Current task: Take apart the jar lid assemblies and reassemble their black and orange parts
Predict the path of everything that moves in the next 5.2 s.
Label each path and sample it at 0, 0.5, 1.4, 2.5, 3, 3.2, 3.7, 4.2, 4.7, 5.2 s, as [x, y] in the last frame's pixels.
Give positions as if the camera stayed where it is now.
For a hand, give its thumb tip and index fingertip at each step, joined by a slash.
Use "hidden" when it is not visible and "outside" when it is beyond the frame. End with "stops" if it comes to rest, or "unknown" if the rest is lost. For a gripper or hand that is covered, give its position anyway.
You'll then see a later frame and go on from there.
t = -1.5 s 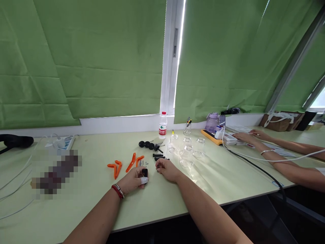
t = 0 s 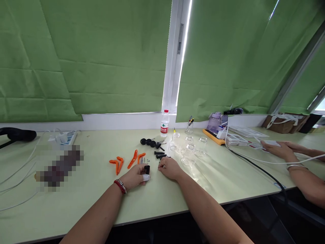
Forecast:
black plastic tube: [147, 170] [148, 170] [148, 170] [147, 170] [148, 170] [148, 170] [147, 170] [149, 175] [148, 178] [137, 178]
left hand: [151, 177]/[147, 176] [152, 177]/[148, 175] [152, 177]/[149, 174] [151, 177]/[148, 174] [151, 177]/[149, 174] [151, 177]/[151, 174] [153, 178]/[152, 175] [150, 176]/[151, 169] [151, 175]/[153, 171] [141, 174]/[142, 175]
right hand: [160, 169]/[158, 171] [151, 164]/[151, 166] [151, 166]/[150, 167] [157, 166]/[151, 161] [152, 163]/[150, 158] [151, 166]/[149, 163] [150, 173]/[149, 167] [149, 172]/[150, 168] [158, 163]/[156, 162] [165, 162]/[160, 160]

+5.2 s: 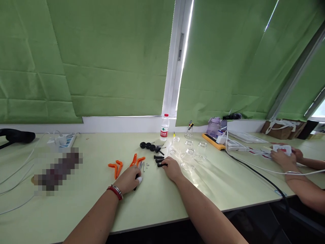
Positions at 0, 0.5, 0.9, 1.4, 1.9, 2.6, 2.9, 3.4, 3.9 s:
black plastic tube: [162, 165] [157, 170] [152, 174] [147, 180] [147, 180] [148, 179] stops
left hand: [141, 179]/[141, 180] [138, 175]/[139, 177] [150, 176]/[153, 171] [147, 175]/[147, 180] [146, 176]/[147, 179] [147, 179]/[150, 179] [148, 182]/[151, 178] [147, 183]/[151, 178] [150, 184]/[149, 185]
right hand: [164, 167]/[160, 165] [159, 171]/[155, 169] [152, 177]/[152, 177] [166, 164]/[163, 162] [160, 168]/[155, 169] [158, 170]/[152, 170] [159, 170]/[154, 170] stops

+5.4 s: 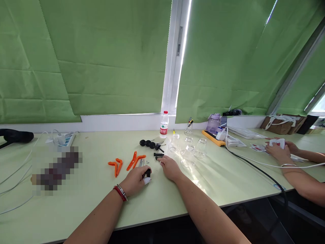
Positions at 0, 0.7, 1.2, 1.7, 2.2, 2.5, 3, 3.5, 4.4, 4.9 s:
black plastic tube: [148, 174] [147, 174] [147, 174] [148, 174] [147, 174] [148, 173] [147, 173] [148, 174] [147, 178] [139, 181]
left hand: [147, 180]/[149, 178] [147, 180]/[149, 178] [147, 179]/[149, 178] [147, 179]/[148, 178] [148, 179]/[149, 177] [148, 179]/[149, 178] [147, 179]/[148, 178] [148, 179]/[148, 178] [132, 164]/[134, 163] [132, 169]/[134, 171]
right hand: [162, 163]/[156, 161] [158, 169]/[155, 171] [155, 172]/[152, 174] [152, 165]/[150, 167] [150, 168]/[148, 171] [151, 166]/[149, 169] [160, 166]/[155, 164] [152, 167]/[149, 165] [149, 171]/[150, 169] [139, 174]/[138, 173]

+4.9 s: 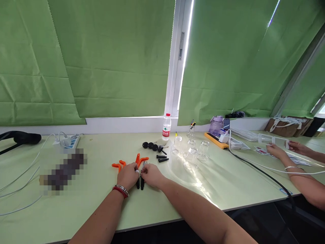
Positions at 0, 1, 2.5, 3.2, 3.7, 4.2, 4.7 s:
black plastic tube: [164, 161] [161, 160] [151, 173] stops
left hand: [136, 171]/[137, 172] [139, 170]/[141, 171] [153, 174]/[153, 175] stops
right hand: [143, 176]/[142, 175] [166, 164]/[162, 165] [166, 160]/[160, 158] [164, 161]/[159, 159] [162, 163]/[157, 162] [160, 169]/[153, 166] [164, 169]/[161, 166]

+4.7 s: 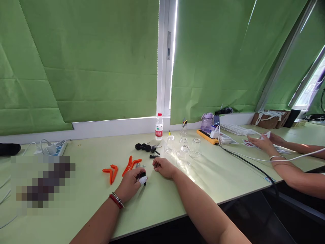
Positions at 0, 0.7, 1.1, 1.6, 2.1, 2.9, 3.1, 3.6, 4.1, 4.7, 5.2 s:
right hand: [157, 170]/[154, 167] [156, 173]/[154, 170] [156, 173]/[153, 170] [156, 173]/[154, 169] [158, 166]/[155, 164] [155, 174]/[153, 175] [150, 170]/[149, 170] [147, 175]/[146, 172] [157, 164]/[155, 162] [145, 168]/[144, 164] [143, 177]/[145, 173]

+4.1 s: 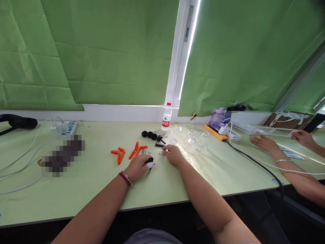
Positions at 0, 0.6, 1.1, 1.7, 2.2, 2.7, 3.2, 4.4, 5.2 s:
black plastic tube: [150, 161] [149, 161] [149, 161] [149, 166] [140, 169] [140, 169] [140, 169] hidden hidden
black plastic tube: [159, 145] [159, 145] [159, 145] [159, 145] [159, 145] [159, 145] [157, 151] [149, 163] [150, 162]
left hand: [154, 163]/[151, 167] [153, 163]/[151, 166] [151, 163]/[152, 164] [140, 154]/[142, 158] [140, 157]/[141, 161] [140, 158]/[141, 160] [142, 156]/[142, 157] [154, 165]/[154, 166] [153, 162]/[156, 159]
right hand: [162, 151]/[161, 149] [152, 153]/[151, 149] [150, 162]/[151, 158] [148, 160]/[151, 158] [144, 160]/[144, 160] [163, 149]/[159, 146] [161, 152]/[158, 151] [160, 154]/[154, 153] [160, 155]/[158, 153]

